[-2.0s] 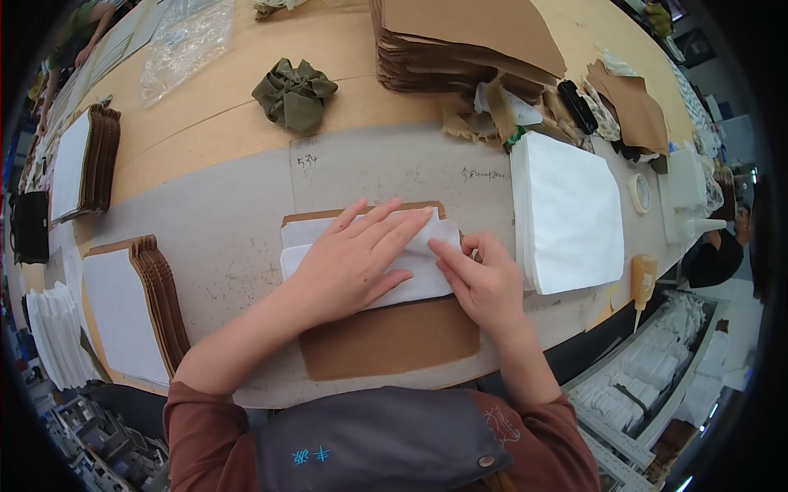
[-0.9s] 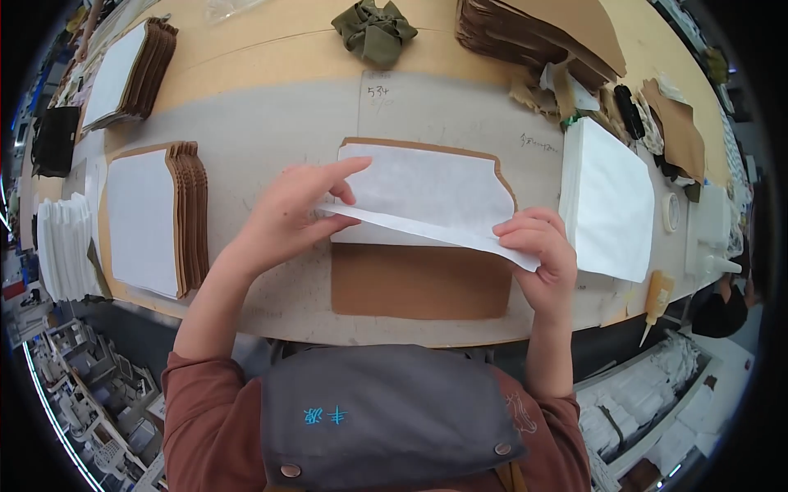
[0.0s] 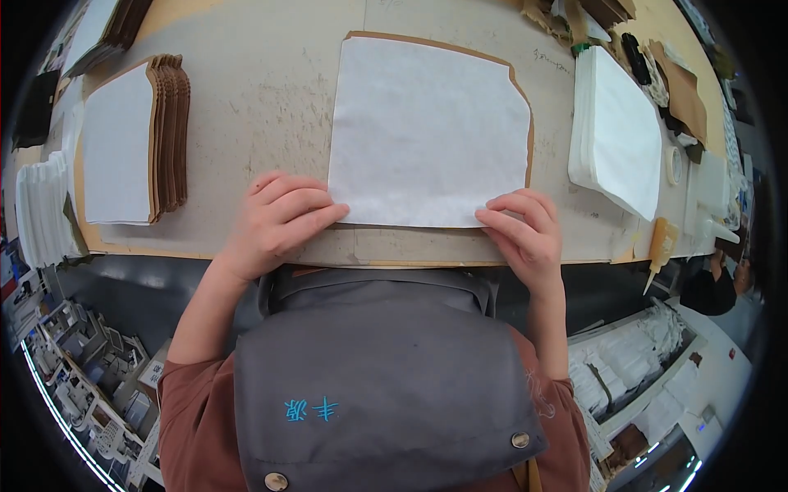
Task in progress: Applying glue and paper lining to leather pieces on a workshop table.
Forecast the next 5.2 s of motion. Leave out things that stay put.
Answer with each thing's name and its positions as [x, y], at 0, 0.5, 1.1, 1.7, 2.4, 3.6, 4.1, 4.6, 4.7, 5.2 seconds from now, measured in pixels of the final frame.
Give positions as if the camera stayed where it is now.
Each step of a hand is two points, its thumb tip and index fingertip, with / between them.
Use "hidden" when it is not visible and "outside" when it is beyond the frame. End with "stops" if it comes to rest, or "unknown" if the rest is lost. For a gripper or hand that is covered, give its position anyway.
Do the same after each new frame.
crumpled olive green cloth: outside outside outside outside outside outside outside outside [522, 2] [624, 232]
left hand: [318, 220]/[340, 207] [316, 226]/[338, 216] [377, 187]/[388, 105] [426, 275]/[468, 201] [458, 276]/[474, 194] [463, 143]/[469, 76] [512, 148]/[522, 74] outside [505, 33]/outside [502, 207]/[537, 149]
right hand: [491, 227]/[483, 212] [490, 233]/[479, 224] [479, 240]/[479, 225] [475, 241]/[476, 226] [565, 215]/[567, 206] [562, 219]/[567, 211] [556, 217]/[560, 211] [562, 206]/[563, 193] [563, 212]/[575, 190] [606, 224]/[629, 197]

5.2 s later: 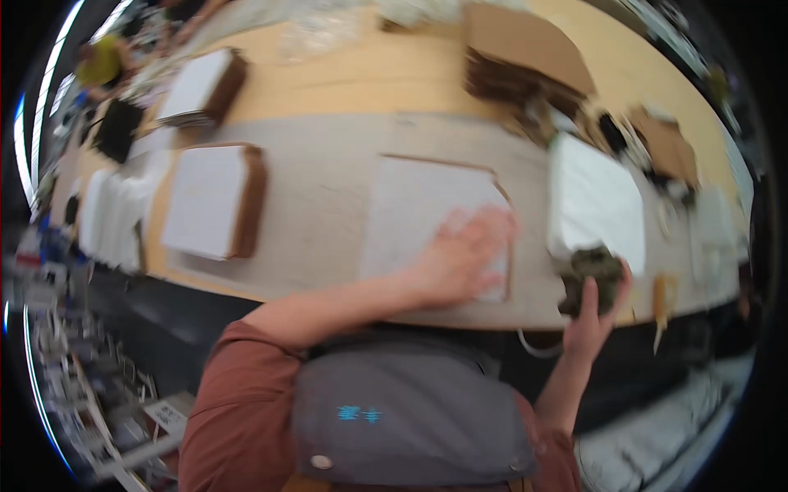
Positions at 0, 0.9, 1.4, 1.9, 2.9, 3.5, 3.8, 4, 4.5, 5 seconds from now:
crumpled olive green cloth: [590, 278] [561, 293] [556, 303] [557, 298] [528, 131] stops
left hand: [492, 280]/[513, 229] [489, 292]/[492, 225] unknown
right hand: [582, 281]/[604, 254] [543, 312]/[557, 286] [550, 323]/[557, 295] [537, 318]/[545, 291] [451, 214]/[463, 153] [459, 238]/[479, 189] [466, 233]/[480, 187] [472, 225]/[489, 179] [482, 227]/[503, 181] [497, 222]/[517, 186]

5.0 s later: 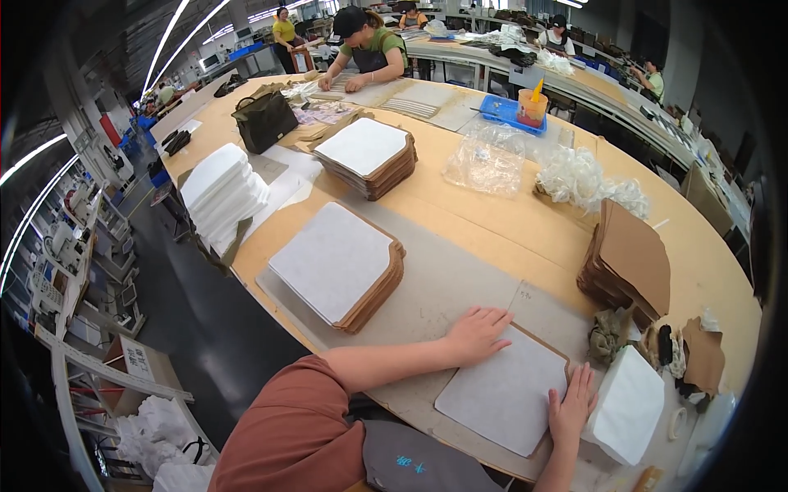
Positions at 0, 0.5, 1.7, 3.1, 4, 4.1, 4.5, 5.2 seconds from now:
white paper lining sheet: [507, 386] [504, 389] [323, 289] [339, 266] [335, 260] stops
brown leather piece: [510, 384] [507, 387] [326, 288] [342, 265] stops
left hand: [505, 346]/[509, 313] [518, 318]/[511, 308] [297, 245]/[303, 243] [307, 225]/[310, 215] [434, 370]/[451, 365] [441, 373]/[455, 368] [442, 371]/[451, 369] [442, 374]/[450, 373]
right hand: [548, 394]/[576, 369] [549, 406]/[573, 383] [382, 307]/[382, 301] [392, 273]/[393, 265] [541, 359]/[550, 367] [600, 328]/[598, 345] [629, 284]/[633, 274] [638, 269]/[642, 267]

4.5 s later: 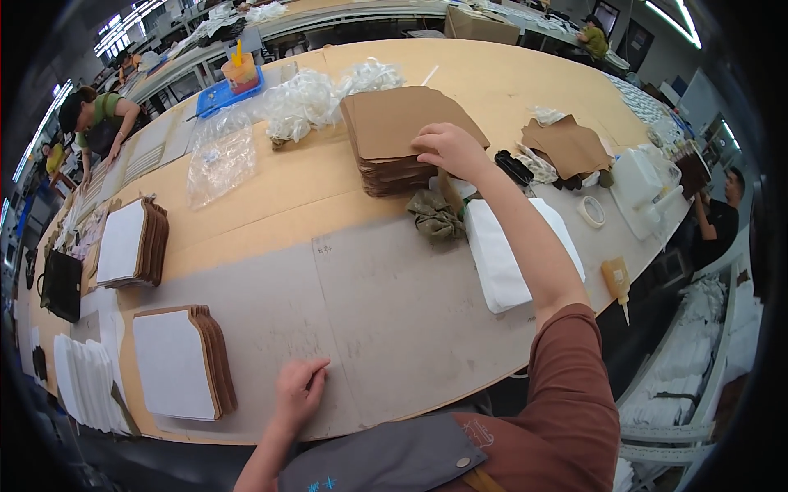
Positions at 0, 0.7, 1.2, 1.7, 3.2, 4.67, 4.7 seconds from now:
brown leather piece: [406, 121] [395, 110] [367, 100] [372, 332] [377, 337] stops
amber glue squeeze bottle: [616, 279] [616, 279] [616, 279] [616, 279] [598, 283] [470, 281] [473, 281]
left hand: [322, 372]/[325, 364] [324, 373]/[328, 367] [323, 372]/[325, 364] [316, 353]/[329, 355] [321, 368]/[322, 353] [311, 344]/[310, 322] [311, 344]/[310, 322]
right hand: [420, 153]/[418, 142] [419, 134]/[423, 128] [421, 142]/[420, 135] [400, 371]/[401, 367] [626, 298]/[594, 254] [466, 296]/[477, 263] [472, 298]/[486, 260]

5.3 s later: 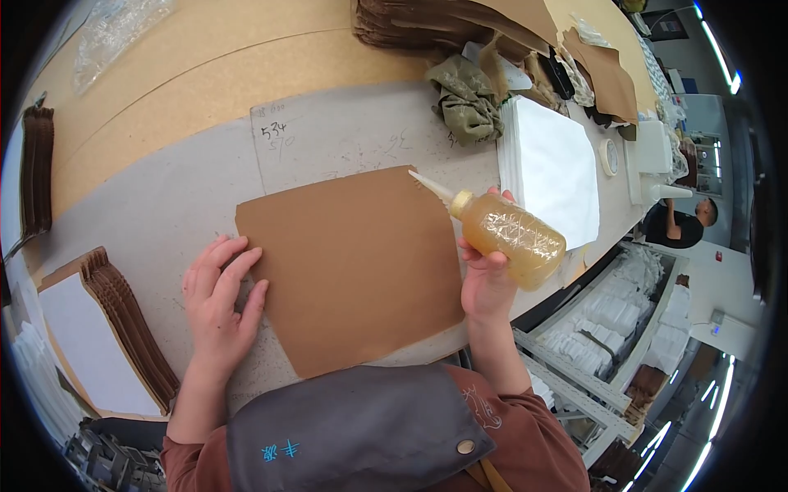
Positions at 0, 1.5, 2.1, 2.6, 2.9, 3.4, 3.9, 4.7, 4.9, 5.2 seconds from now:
amber glue squeeze bottle: [508, 236] [368, 251] [339, 301] [501, 251] [505, 246] [464, 251] [380, 254] [310, 236] [307, 237] [293, 259]
left hand: [257, 285]/[253, 255] [262, 286]/[257, 261] [262, 289]/[259, 262] [248, 286]/[247, 263] [237, 280]/[238, 261] [239, 281]/[240, 262] [226, 279]/[227, 268] stops
right hand: [501, 256]/[500, 196] [357, 294]/[386, 190] [337, 297]/[333, 239] [474, 286]/[496, 205] [492, 272]/[500, 202] [453, 279]/[469, 199] [370, 294]/[397, 191] [325, 302]/[325, 168] [325, 297]/[321, 165] [350, 325]/[318, 188]

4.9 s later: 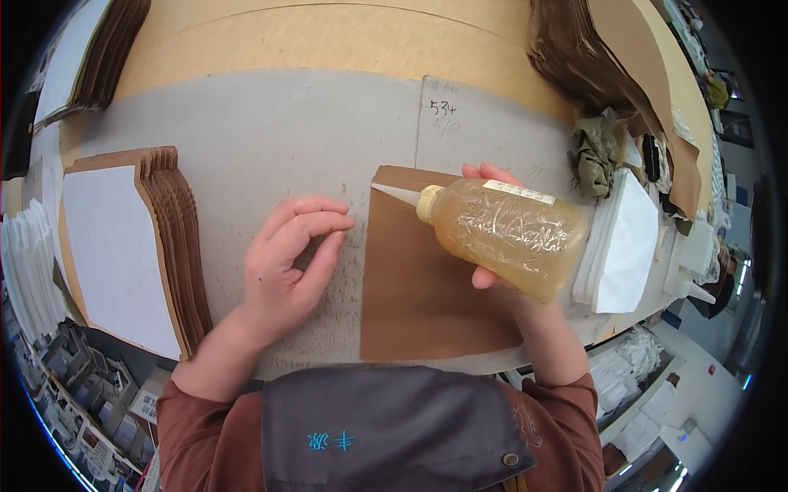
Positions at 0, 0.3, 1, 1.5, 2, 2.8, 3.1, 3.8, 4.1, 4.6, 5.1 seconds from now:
amber glue squeeze bottle: [505, 235] [503, 252] [481, 308] [466, 341] [620, 266] [626, 237] [618, 236] [622, 253] [621, 258] [621, 267] [622, 280]
left hand: [332, 234]/[342, 224] [331, 234]/[343, 222] [333, 223]/[345, 212] [334, 217]/[346, 207] [261, 269]/[269, 258] [240, 330]/[239, 315] [237, 333]/[236, 317] unknown
right hand: [452, 290]/[483, 164] [468, 324]/[485, 186] [466, 381]/[449, 263] [449, 398]/[428, 305] [632, 310]/[611, 215] [626, 275]/[607, 183] [605, 275]/[606, 185] [602, 299]/[612, 212] [605, 302]/[615, 220] [607, 308]/[610, 225] [615, 322]/[610, 240]

